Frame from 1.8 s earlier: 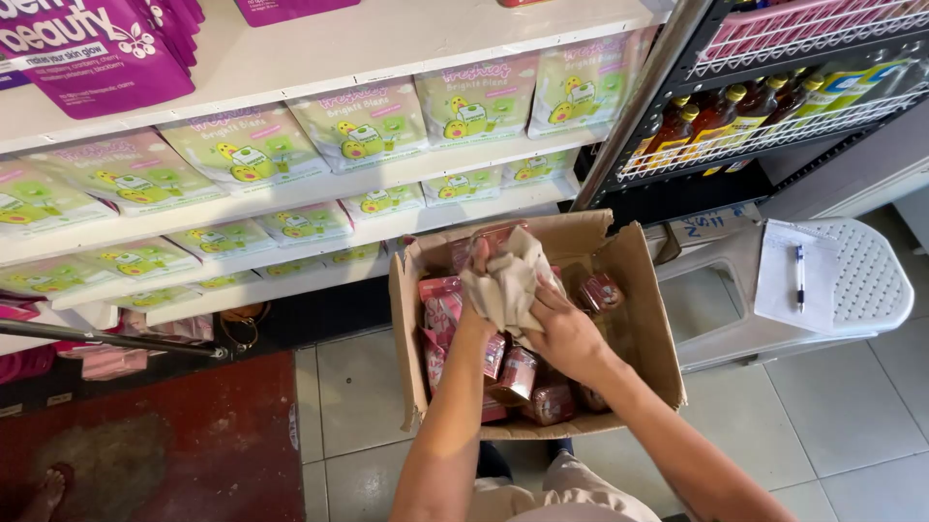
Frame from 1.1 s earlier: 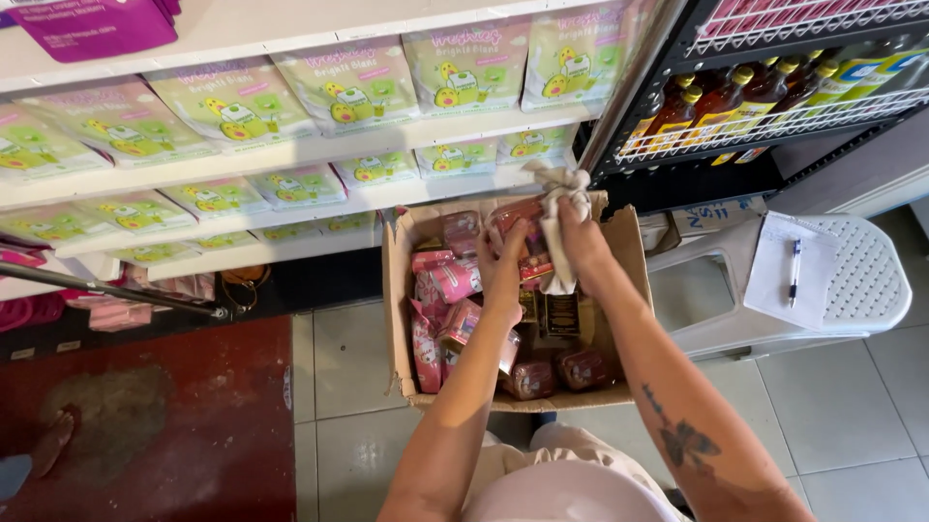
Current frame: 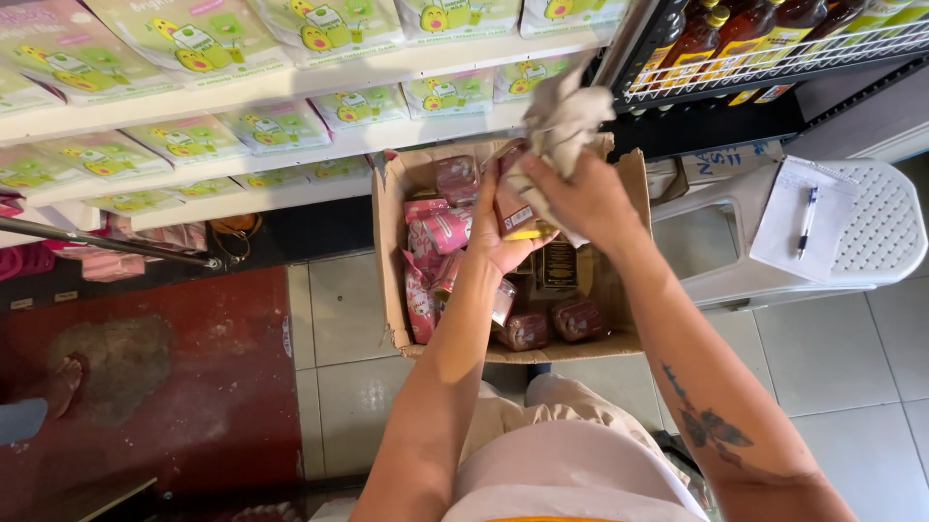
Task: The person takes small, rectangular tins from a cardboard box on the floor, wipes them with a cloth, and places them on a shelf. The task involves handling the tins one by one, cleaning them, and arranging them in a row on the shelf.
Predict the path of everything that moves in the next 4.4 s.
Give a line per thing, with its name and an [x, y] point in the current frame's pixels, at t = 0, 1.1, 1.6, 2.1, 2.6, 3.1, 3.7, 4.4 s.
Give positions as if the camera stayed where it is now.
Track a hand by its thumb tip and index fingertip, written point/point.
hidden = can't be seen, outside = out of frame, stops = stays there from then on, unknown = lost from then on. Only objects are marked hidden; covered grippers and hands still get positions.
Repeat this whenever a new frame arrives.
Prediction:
beige cloth: [563, 128] [582, 174] [580, 158] [591, 196] [603, 130] [536, 152] [505, 153] [536, 165]
reddish rectangular tin: [518, 196] [529, 205] [535, 199] [553, 203] [542, 185] [526, 197] [503, 199] [479, 200]
left hand: [490, 164]/[541, 169] [514, 158]/[533, 167] [543, 169]/[566, 166] [538, 157]/[557, 177] [566, 213]/[521, 159] [562, 225]/[516, 169] [497, 179]/[502, 169] [446, 177]/[500, 176]
right hand: [535, 162]/[550, 168] [547, 182]/[548, 176] [546, 188]/[588, 176] [602, 156]/[577, 182] [616, 123]/[587, 152] [529, 135]/[535, 159] [504, 169]/[527, 149] [538, 222]/[551, 183]

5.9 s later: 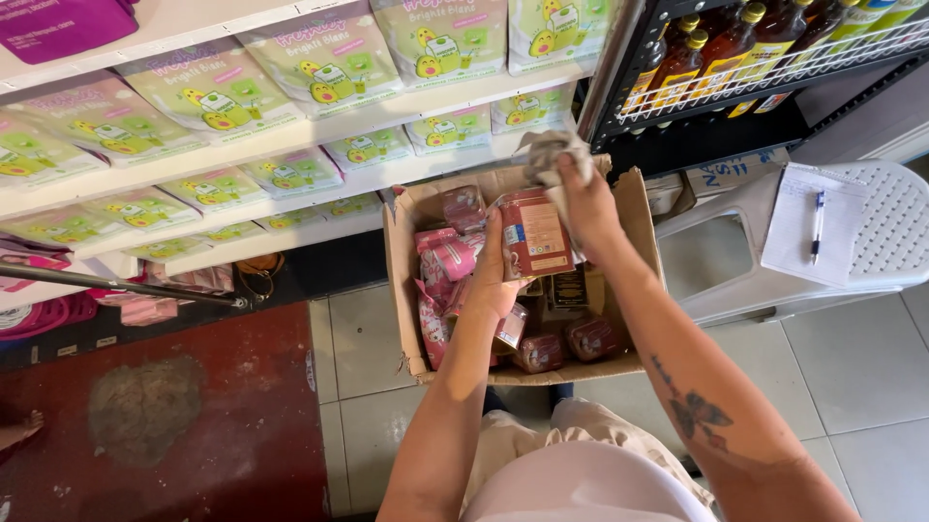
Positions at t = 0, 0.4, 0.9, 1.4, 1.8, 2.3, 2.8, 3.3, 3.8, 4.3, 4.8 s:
beige cloth: [557, 162] [550, 282] [530, 180] [486, 196] [493, 243] [523, 168] [496, 154] [539, 162] [517, 64] outside outside
reddish rectangular tin: [534, 235] [554, 224] [489, 224] [487, 254] [481, 201] [489, 206] [497, 202] [505, 198] [448, 1] outside outside
left hand: [492, 208]/[522, 211] [526, 198]/[512, 198] [436, 212]/[498, 201] [454, 210]/[485, 205] [457, 204]/[488, 199] [478, 194]/[504, 195] [536, 233]/[491, 176] [520, 230]/[475, 171] [429, 46]/outside outside outside
right hand: [563, 158]/[556, 162] [577, 203]/[540, 205] [522, 201]/[529, 192] [484, 234]/[502, 193] [505, 279]/[501, 242] [520, 184]/[535, 185] [489, 200]/[508, 177] [541, 132]/[529, 158] [482, 69]/[490, 77] outside outside

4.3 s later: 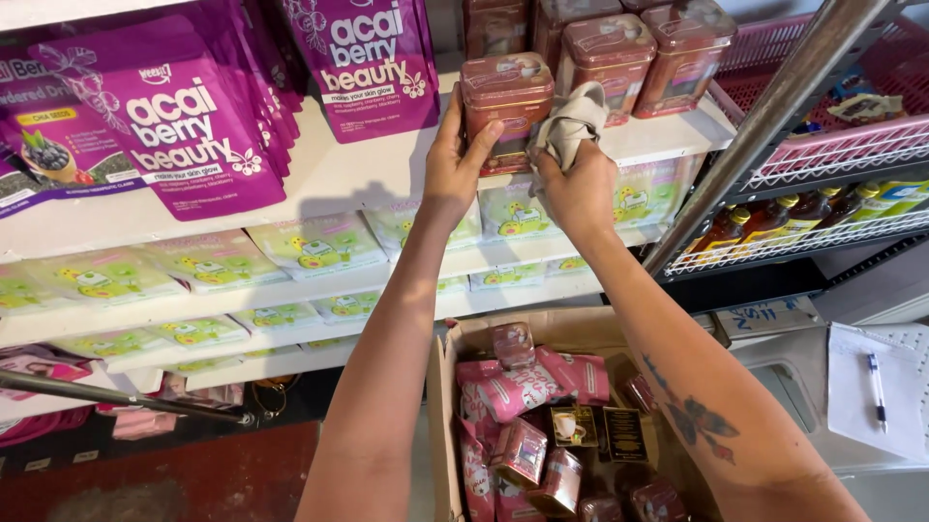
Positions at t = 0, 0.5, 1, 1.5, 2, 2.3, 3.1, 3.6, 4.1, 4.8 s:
beige cloth: [572, 123] [525, 111] [517, 97] [554, 186] [597, 388] [595, 392] [638, 370] [559, 352] [602, 410] [620, 349]
reddish rectangular tin: [507, 109] [512, 53] [508, 41] [522, 91] stops
reddish rectangular tin: [512, 344] [512, 344] [512, 344] [512, 344] [512, 344] [527, 338] [564, 366] [548, 396] [574, 382] [610, 407]
left hand: [498, 123]/[462, 79] [500, 100]/[460, 55] [494, 114]/[473, 66] [509, 212]/[514, 177] [516, 374]/[524, 333] [510, 370]/[516, 326] [559, 361]/[517, 337] [539, 370]/[545, 363] [544, 356]/[546, 358] [584, 368]/[565, 358]
right hand: [537, 152]/[558, 154] [516, 160]/[523, 132] [514, 137]/[518, 113] [557, 235]/[558, 207] [598, 405]/[596, 398] [595, 407]/[594, 400] [648, 368]/[632, 365] [549, 376]/[569, 344] [618, 442]/[622, 441] [626, 335]/[602, 359]

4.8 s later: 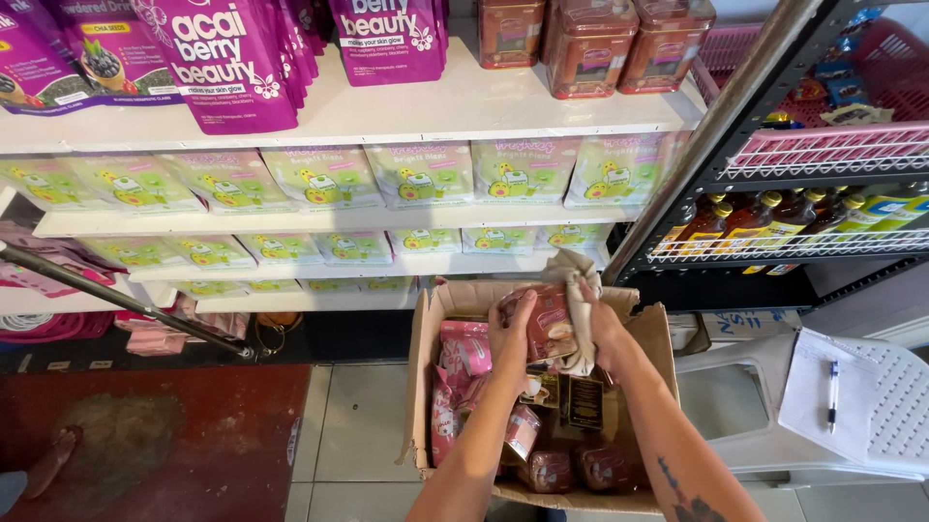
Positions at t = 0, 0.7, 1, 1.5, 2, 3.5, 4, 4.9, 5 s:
beige cloth: [576, 297] [584, 301] [608, 265] [547, 273] [541, 276] [604, 274] [566, 293] [601, 106] [586, 105]
reddish rectangular tin: [540, 323] [537, 315] [527, 312] [536, 321] hidden [546, 299] [532, 302] [517, 72] [519, 72]
left hand: [529, 296]/[520, 294] [551, 285]/[522, 296] [478, 292]/[537, 294] [500, 292]/[551, 300] [510, 271]/[554, 271] [530, 288]/[524, 280] [527, 277]/[518, 276] [521, 88]/[470, 29] [520, 84]/[473, 29]
right hand: [583, 284]/[560, 306] [558, 309]/[567, 316] [587, 267]/[592, 274] [536, 275]/[557, 267] [528, 316]/[540, 288] [613, 254]/[588, 269] [575, 267]/[587, 298] [575, 114]/[584, 110] [561, 119]/[571, 112]

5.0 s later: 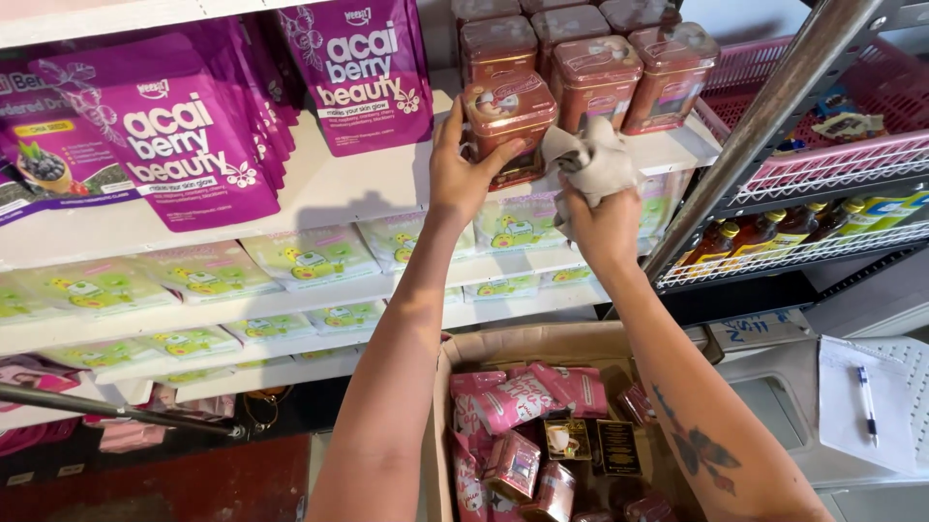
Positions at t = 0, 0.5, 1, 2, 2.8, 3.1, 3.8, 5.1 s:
beige cloth: [592, 162] [589, 134] [620, 191] [612, 416] [664, 419] [684, 376] [612, 339] [627, 379]
reddish rectangular tin: [511, 128] [499, 101] [517, 132] stops
reddish rectangular tin: [512, 464] [512, 464] [512, 464] [540, 415] [663, 385] [658, 382] [620, 411] hidden
left hand: [519, 146]/[461, 92] [517, 125]/[444, 87] [531, 180]/[483, 140] [528, 455]/[523, 387] [670, 429]/[630, 330] [680, 423]/[599, 333] [557, 375]/[622, 369] [557, 360]/[602, 360]
right hand: [567, 178]/[576, 169] [563, 147]/[572, 135] [584, 199]/[594, 191] [616, 410]/[607, 408] [670, 361]/[636, 367] [684, 366]/[651, 363] [611, 341]/[619, 345] [626, 448]/[630, 406]

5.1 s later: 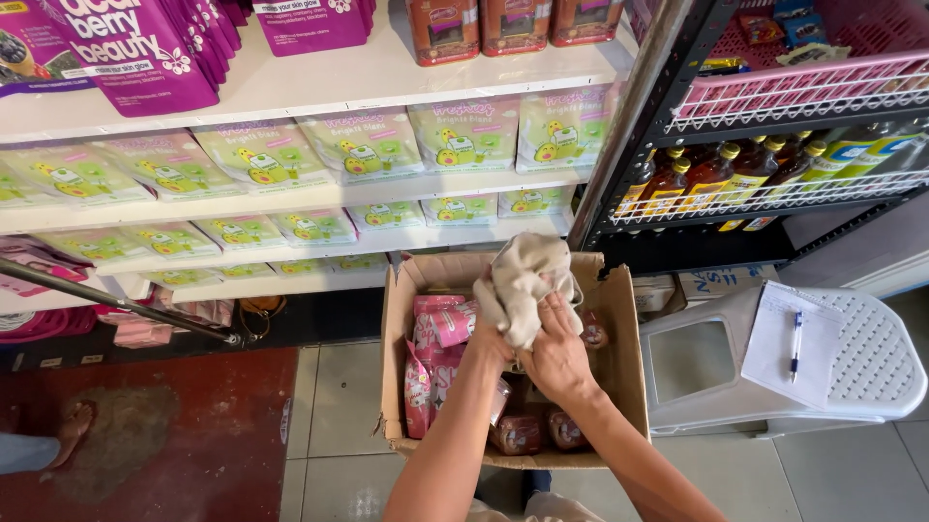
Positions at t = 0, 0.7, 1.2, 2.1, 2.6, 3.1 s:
beige cloth: [525, 283] [556, 250] [604, 234] [540, 52] outside outside
reddish rectangular tin: hidden hidden [570, 268] outside outside outside
left hand: [469, 265]/[516, 271] [562, 297]/[536, 256] [569, 289]/[538, 243] [475, 61]/outside outside outside
right hand: [517, 343]/[523, 306] [553, 272]/[568, 255] [603, 223]/[582, 230] [512, 52]/[520, 35] outside [460, 32]/[474, 2]

